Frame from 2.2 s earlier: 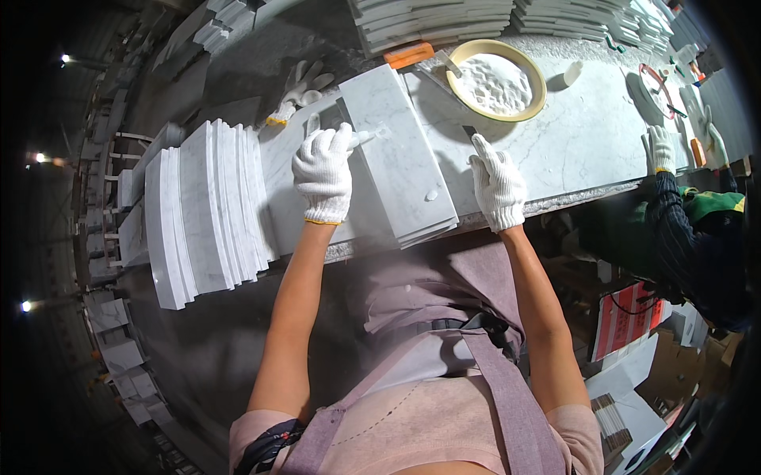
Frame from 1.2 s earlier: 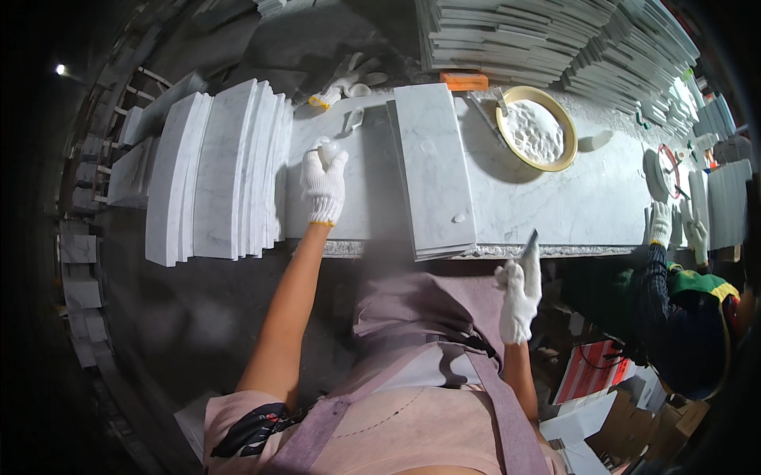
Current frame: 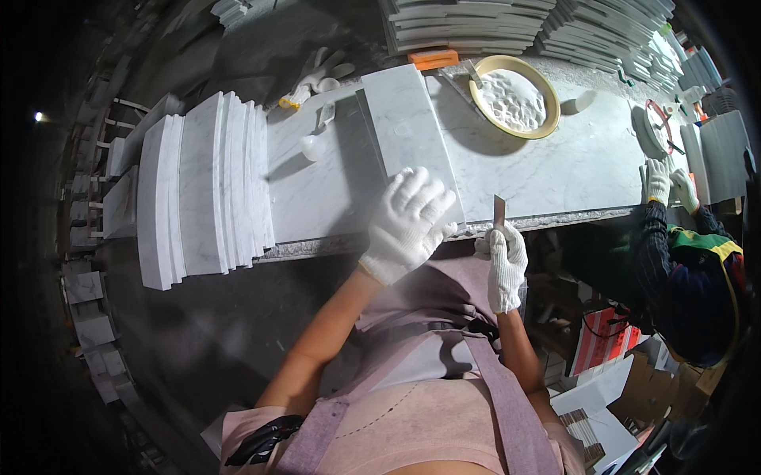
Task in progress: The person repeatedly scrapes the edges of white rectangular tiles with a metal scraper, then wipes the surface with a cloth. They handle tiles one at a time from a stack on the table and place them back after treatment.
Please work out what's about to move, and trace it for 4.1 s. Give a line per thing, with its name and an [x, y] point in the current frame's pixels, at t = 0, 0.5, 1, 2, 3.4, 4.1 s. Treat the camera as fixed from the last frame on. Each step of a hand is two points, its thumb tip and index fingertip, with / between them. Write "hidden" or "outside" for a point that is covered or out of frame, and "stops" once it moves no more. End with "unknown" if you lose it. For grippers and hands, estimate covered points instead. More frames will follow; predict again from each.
thin metal scraper blade: [499, 214] [509, 203] [511, 118] [443, 131] [481, 137] [480, 147]
left hand: [452, 223]/[451, 199] [398, 184]/[392, 165] [389, 198]/[382, 177] [393, 198]/[387, 177] [390, 182]/[375, 162] [391, 145]/[370, 124]
right hand: [496, 234]/[495, 225] [510, 218]/[508, 210] [523, 130]/[520, 125] [464, 135]/[460, 128] [494, 153]/[496, 140] [492, 168]/[496, 151]

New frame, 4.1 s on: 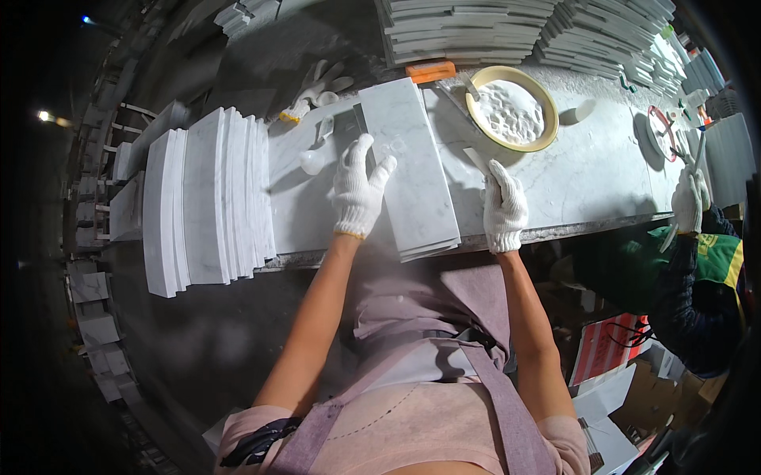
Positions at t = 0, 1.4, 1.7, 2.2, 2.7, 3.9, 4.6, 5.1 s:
thin metal scraper blade: [477, 160] [477, 161] [478, 159] [502, 159] [506, 172] [402, 131] [396, 128] [389, 142]
left hand: [389, 160]/[368, 138] [409, 159]/[398, 138] [464, 218]/[468, 183] [458, 210]/[459, 178] [395, 154]/[379, 134] [390, 219]/[383, 196] [395, 224]/[398, 204] [396, 224]/[399, 205]
right hand: [489, 181]/[493, 164] [493, 181]/[493, 164] [495, 179]/[496, 163] [507, 179]/[515, 163] [503, 190]/[496, 184] [427, 150]/[416, 134] [427, 148]/[412, 131] [420, 158]/[403, 139]

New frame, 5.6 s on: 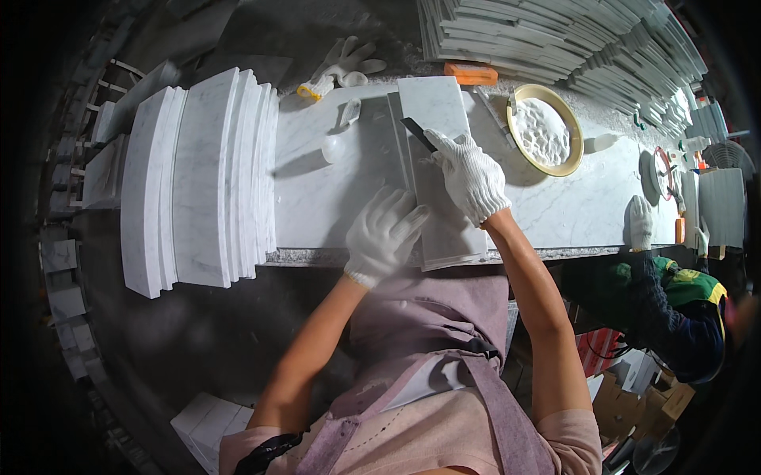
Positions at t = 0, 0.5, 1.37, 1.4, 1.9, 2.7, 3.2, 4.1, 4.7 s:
thin metal scraper blade: [419, 133] [413, 129] [427, 182] [434, 183] [526, 262] [522, 258] [529, 254] [480, 210] [472, 208]
dark metal scraper blade: [512, 101] [512, 101] [512, 101] [512, 101] [512, 101] [512, 101] [512, 101] [512, 101] [498, 150]
left hand: [411, 227]/[424, 212] [412, 228]/[424, 212] [415, 227]/[422, 207] [415, 226]/[420, 207] [434, 176]/[428, 147] [435, 238]/[428, 223] [460, 159]/[452, 136] [484, 242]/[480, 235] [462, 230]/[458, 227]
right hand: [443, 158]/[430, 133] [443, 152]/[426, 130] [463, 189]/[439, 171] [473, 195]/[455, 174] [521, 287]/[514, 279] [522, 283]/[510, 272] [523, 273]/[511, 268] [495, 252]/[490, 228] [499, 95]/[509, 80]

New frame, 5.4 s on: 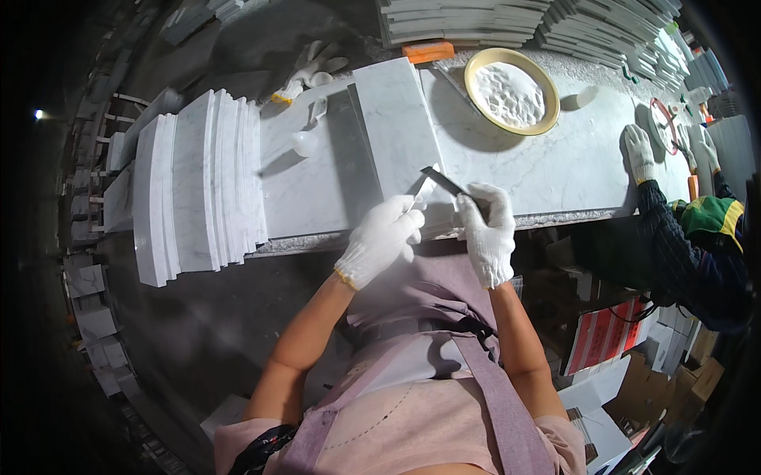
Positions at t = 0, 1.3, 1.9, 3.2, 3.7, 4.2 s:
dark metal scraper blade: [446, 183] [418, 201] [423, 194] [411, 200] stops
right hand: [463, 201]/[468, 188] [444, 217]/[432, 198] [435, 222]/[428, 201] [434, 223]/[429, 202] [439, 224]/[431, 203] [433, 229]/[425, 204]

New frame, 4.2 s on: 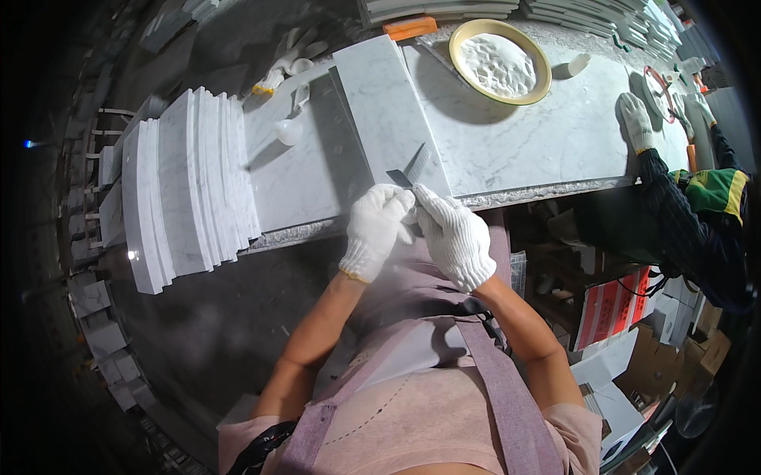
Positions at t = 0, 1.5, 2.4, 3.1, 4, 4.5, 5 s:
thin metal scraper blade: [417, 164] [452, 187] [476, 73] stops
dark metal scraper blade: [403, 180] [456, 156] [506, 182] [459, 211] [476, 114] stops
small folded gray sanding cloth: [301, 96] [301, 96] [301, 96] [301, 96] [363, 106] [399, 114] [378, 87]
left hand: [407, 195]/[408, 192] [413, 204]/[410, 188] [466, 73]/[450, 65] [461, 203]/[457, 183] [299, 93]/[297, 86] [376, 111]/[372, 109] [375, 104]/[369, 106]
right hand: [428, 208]/[418, 183] [465, 184]/[481, 157] [509, 210]/[526, 183] [465, 243]/[477, 196] [479, 148]/[484, 119] stops

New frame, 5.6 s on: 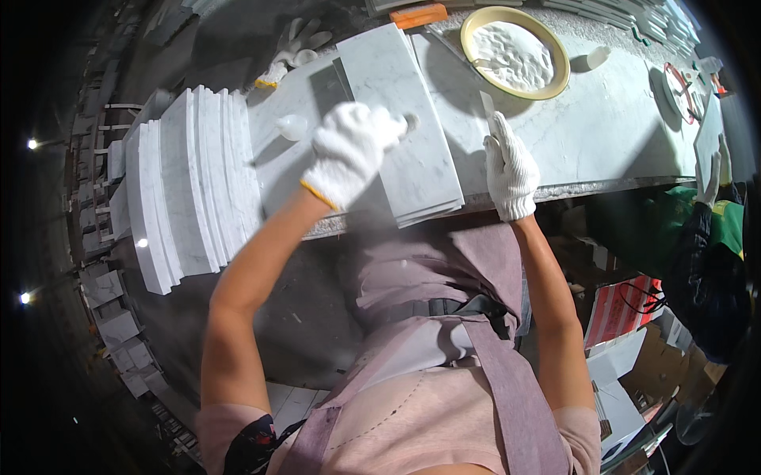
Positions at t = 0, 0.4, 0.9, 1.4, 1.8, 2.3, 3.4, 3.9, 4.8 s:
dark metal scraper blade: [489, 110] [530, 125] [549, 160] [542, 160] [555, 157] [557, 169] [570, 122] [553, 81] [534, 75]
small folded gray sanding cloth: [409, 122] [391, 95] [410, 107] [400, 97] [417, 111] [416, 152] [399, 103] [456, 194] [416, 130]
left hand: [400, 123]/[384, 124] [390, 116]/[382, 118] [402, 124]/[396, 125] [407, 117]/[396, 117] [401, 118]/[395, 122] [406, 144]/[390, 152] [391, 112]/[381, 116] [434, 202]/[444, 195] [402, 143]/[400, 142]
right hand: [489, 143]/[496, 115] [521, 166]/[537, 134] [551, 198]/[559, 173] [549, 194]/[555, 170] [563, 190]/[566, 171] [564, 198]/[567, 182] [583, 150]/[584, 135] [573, 98]/[571, 87] [555, 85]/[553, 77]

